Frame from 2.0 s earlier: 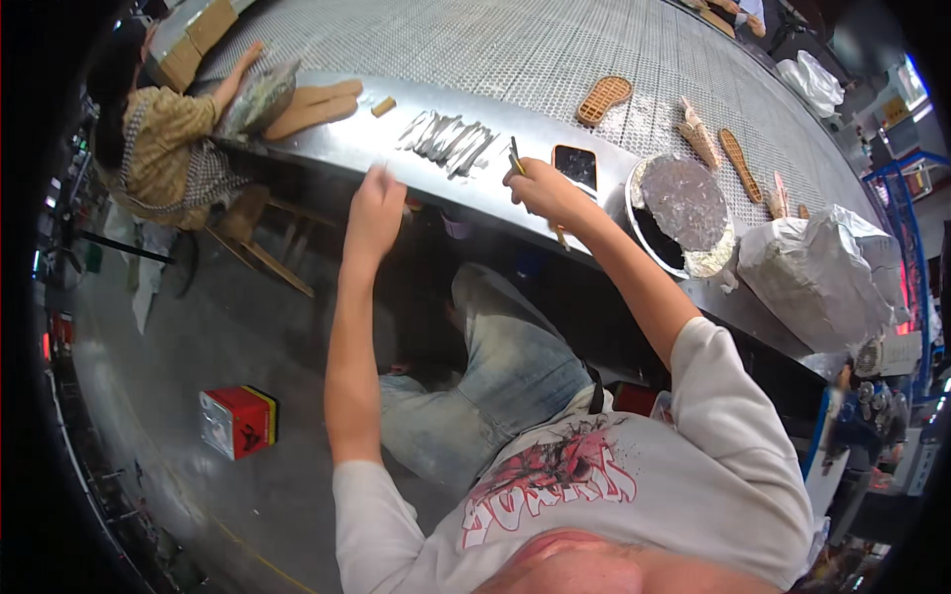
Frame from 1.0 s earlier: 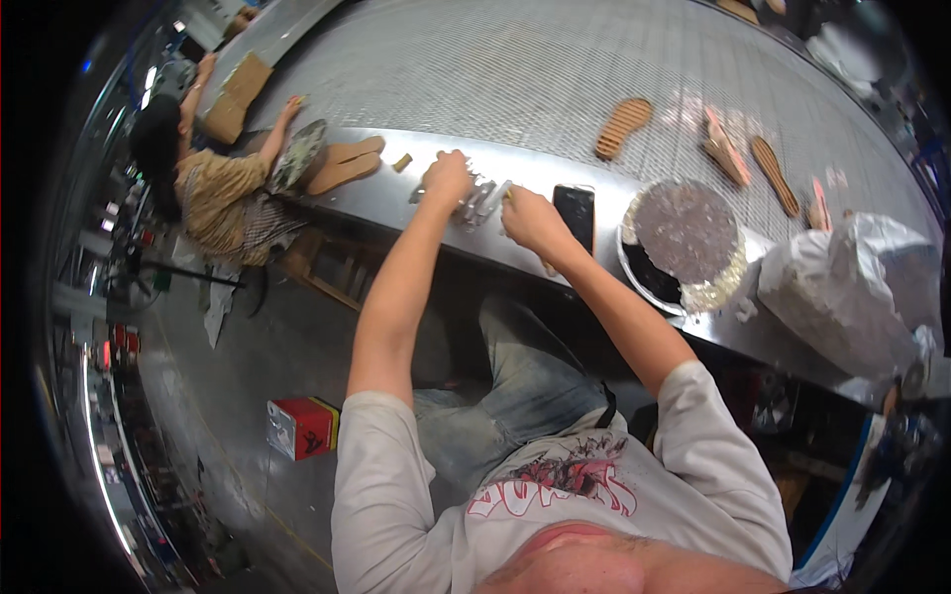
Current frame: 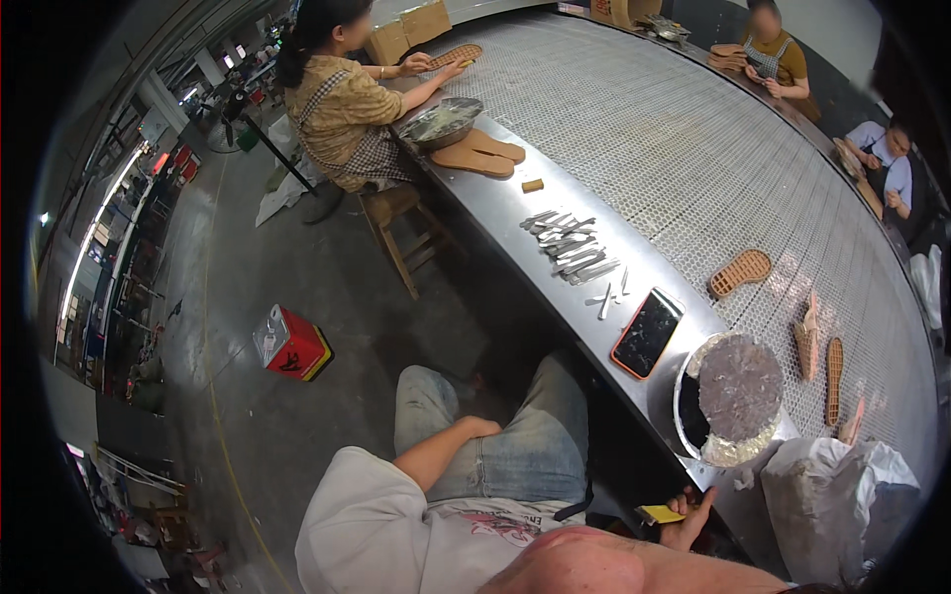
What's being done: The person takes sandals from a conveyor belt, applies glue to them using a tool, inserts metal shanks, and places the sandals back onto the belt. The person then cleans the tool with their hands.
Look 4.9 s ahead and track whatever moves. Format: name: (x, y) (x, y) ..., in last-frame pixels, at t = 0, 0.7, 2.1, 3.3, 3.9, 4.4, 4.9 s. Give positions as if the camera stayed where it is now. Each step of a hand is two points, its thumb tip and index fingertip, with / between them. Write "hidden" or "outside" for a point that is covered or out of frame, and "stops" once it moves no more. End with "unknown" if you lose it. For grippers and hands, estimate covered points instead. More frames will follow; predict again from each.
yellow glue brush: (663, 514) (652, 517) hidden (558, 560) hidden hidden hidden
left hand: (502, 436)/(498, 434) (541, 436)/(539, 435) (481, 388)/(485, 390) (459, 347)/(461, 351) (559, 435)/(570, 441) (602, 483)/(609, 480) (600, 479)/(603, 481)
right hand: (716, 488)/(698, 489) (708, 488)/(697, 496) (512, 576)/(515, 569) (571, 533)/(574, 533) (565, 495)/(572, 525) (598, 482)/(600, 495) (596, 483)/(600, 494)

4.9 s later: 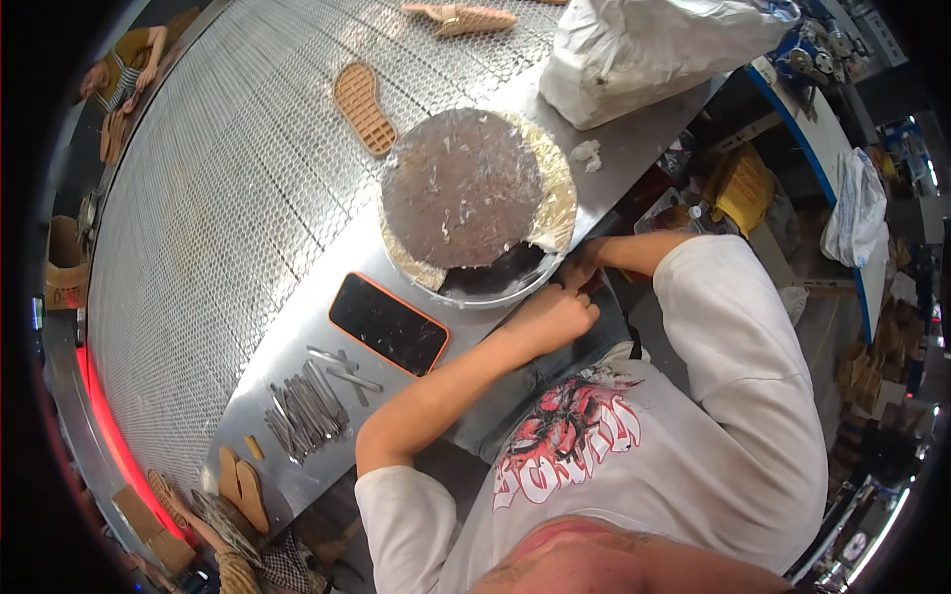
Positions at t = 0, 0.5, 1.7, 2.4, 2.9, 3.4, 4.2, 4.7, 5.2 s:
yellow glue brush: hidden hidden (645, 287) (600, 293) (586, 312) (571, 284) (585, 254) (583, 234) (599, 236)
left hand: (576, 319)/(578, 315) (570, 319)/(580, 308) (525, 315)/(526, 297) (482, 280)/(471, 271) (467, 276)/(458, 272) (465, 310)/(452, 301) (476, 333)/(468, 325) (469, 318)/(460, 317) (525, 371)/(528, 361)
right hand: (573, 296)/(587, 292) (574, 295)/(588, 293) (773, 187)/(709, 191) (574, 297)/(561, 265) (552, 333)/(546, 284) (578, 251)/(550, 255) (578, 228)/(562, 224) (615, 211)/(582, 180) (634, 214)/(596, 186)

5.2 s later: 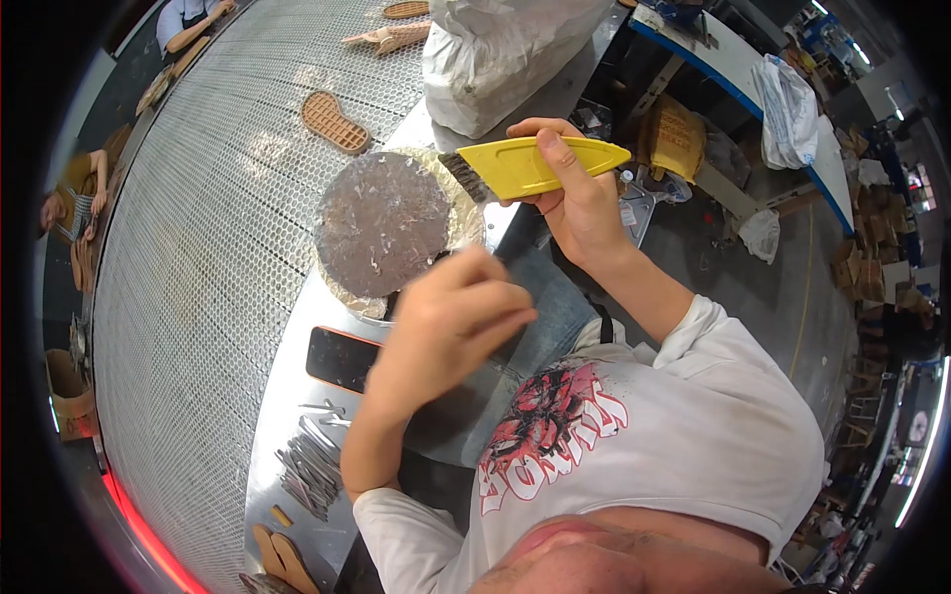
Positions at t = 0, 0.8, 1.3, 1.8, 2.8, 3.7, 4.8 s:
yellow glue brush: (535, 165) (518, 223) (491, 264) (462, 262) (525, 215) (475, 305) (452, 327)
left hand: (512, 308)/(511, 295) (458, 258)/(456, 247) (436, 272)/(434, 271) (419, 275)/(416, 286) (541, 353)/(571, 324) (441, 311)/(424, 288) (418, 328)/(404, 326)
right hand: (554, 133)/(520, 129) (548, 206)/(516, 183) (494, 285)/(469, 268) (459, 281)/(451, 276) (521, 224)/(505, 216) (483, 330)/(468, 299) (472, 353)/(452, 323)

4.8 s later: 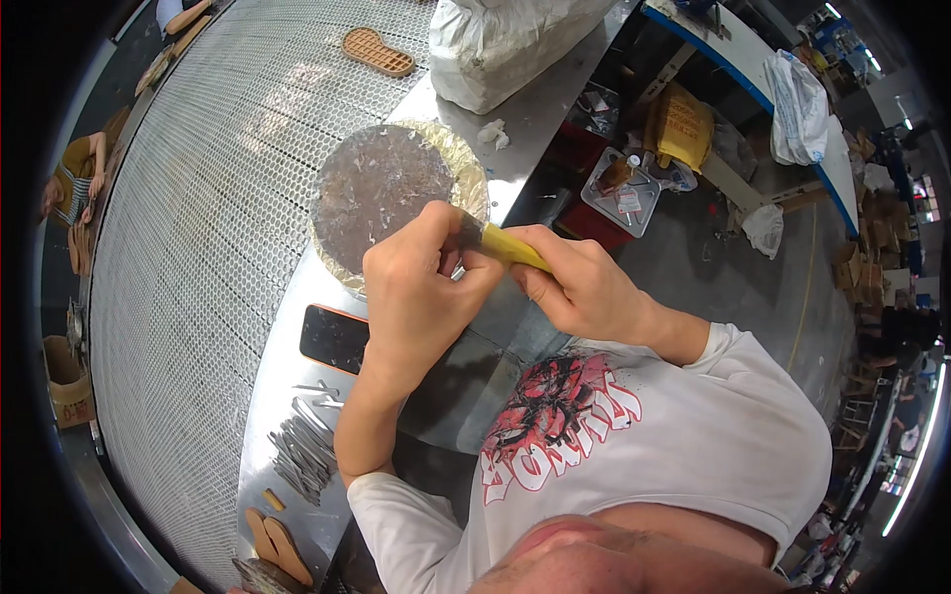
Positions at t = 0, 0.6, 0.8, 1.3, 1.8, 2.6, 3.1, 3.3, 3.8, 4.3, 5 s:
yellow glue brush: (505, 247) (518, 233) (516, 238) (504, 245) (519, 235) (497, 254) (490, 272) (487, 282) (483, 269) (473, 256) (481, 261)
left hand: (467, 247)/(455, 239) (469, 246)/(468, 231) (468, 249)/(466, 231) (457, 261)/(460, 243) (444, 262)/(452, 240) (450, 286)/(459, 263) (444, 275)/(450, 260) (441, 281)/(444, 274) (436, 275)/(439, 275) (420, 270)/(406, 256) (416, 255)/(411, 243)
right hand: (522, 278)/(504, 242) (517, 259)/(506, 247) (511, 263)/(503, 248) (506, 272)/(494, 260) (521, 250)/(504, 242) (498, 273)/(482, 265) (492, 276)/(476, 284) (490, 286)/(475, 295) (492, 283)/(469, 280) (478, 289)/(473, 211) (487, 288)/(484, 223)

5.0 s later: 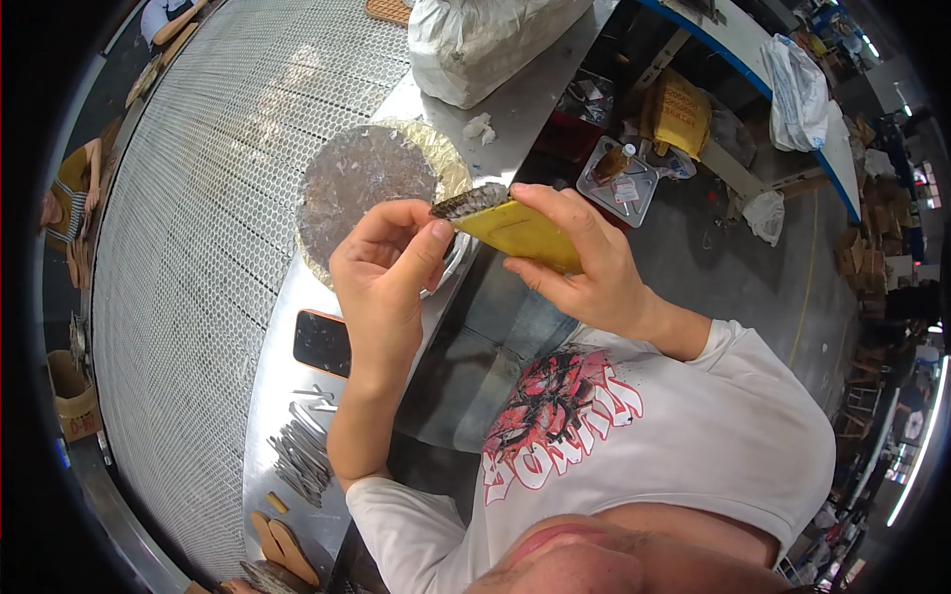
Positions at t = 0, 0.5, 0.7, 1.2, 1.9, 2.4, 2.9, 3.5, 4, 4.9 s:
yellow glue brush: (516, 230) (507, 227) (502, 232) (496, 238) (496, 239) (497, 239) (499, 248) (517, 223) (566, 185) (499, 237)
left hand: (444, 225)/(437, 213) (441, 221)/(432, 214) (441, 219)/(435, 216) (449, 227)/(439, 246) (443, 229)/(441, 245) (440, 227)/(438, 243) (429, 241)/(425, 259) (396, 248)/(401, 264) (521, 263)/(522, 259) (462, 247)/(452, 243)
right hand: (519, 262)/(523, 186) (511, 257)/(509, 192) (510, 255)/(504, 208) (509, 261)/(501, 235) (508, 264)/(503, 238) (508, 261)/(502, 238) (505, 274)/(497, 252) (523, 246)/(504, 212) (565, 210)/(559, 187) (501, 275)/(512, 216)

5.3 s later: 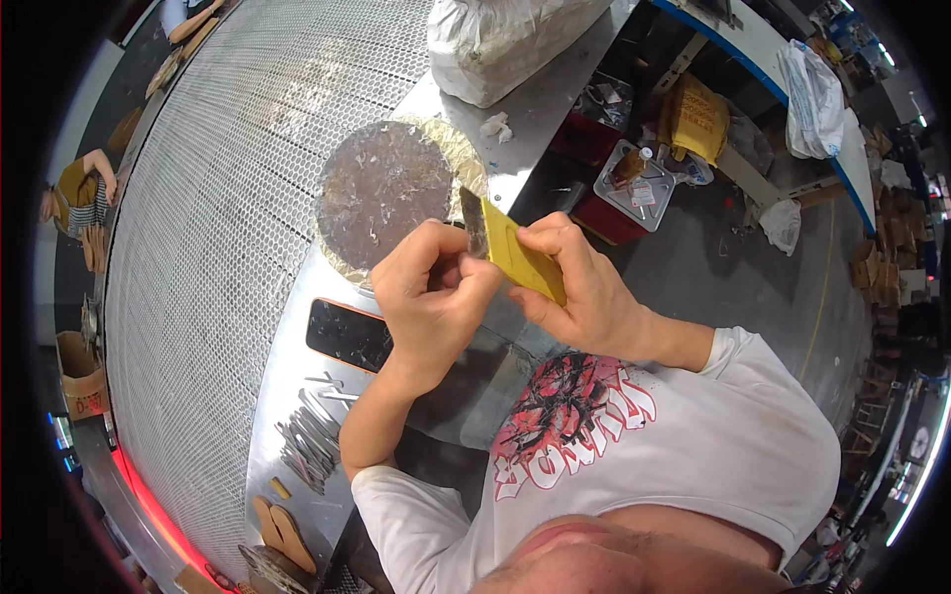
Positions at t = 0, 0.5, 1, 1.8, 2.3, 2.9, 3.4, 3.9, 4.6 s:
yellow glue brush: (514, 251) (524, 239) (512, 245) (515, 253) (548, 302) (532, 307) (539, 308) (515, 318) (500, 307)
left hand: (471, 253)/(460, 256) (476, 250)/(464, 256) (466, 258)/(451, 266) (473, 247)/(469, 232) (491, 309)/(469, 290) (483, 319)/(462, 301) (479, 315)/(459, 297) (471, 328)/(456, 311) (468, 322)/(444, 302)
right hand: (515, 297)/(532, 235) (517, 287)/(542, 220) (513, 295)/(529, 230) (543, 242)/(529, 264) (562, 272)/(540, 253) (552, 287)/(526, 266) (562, 279)/(541, 243) (541, 312)/(518, 288) (499, 302)/(480, 258)

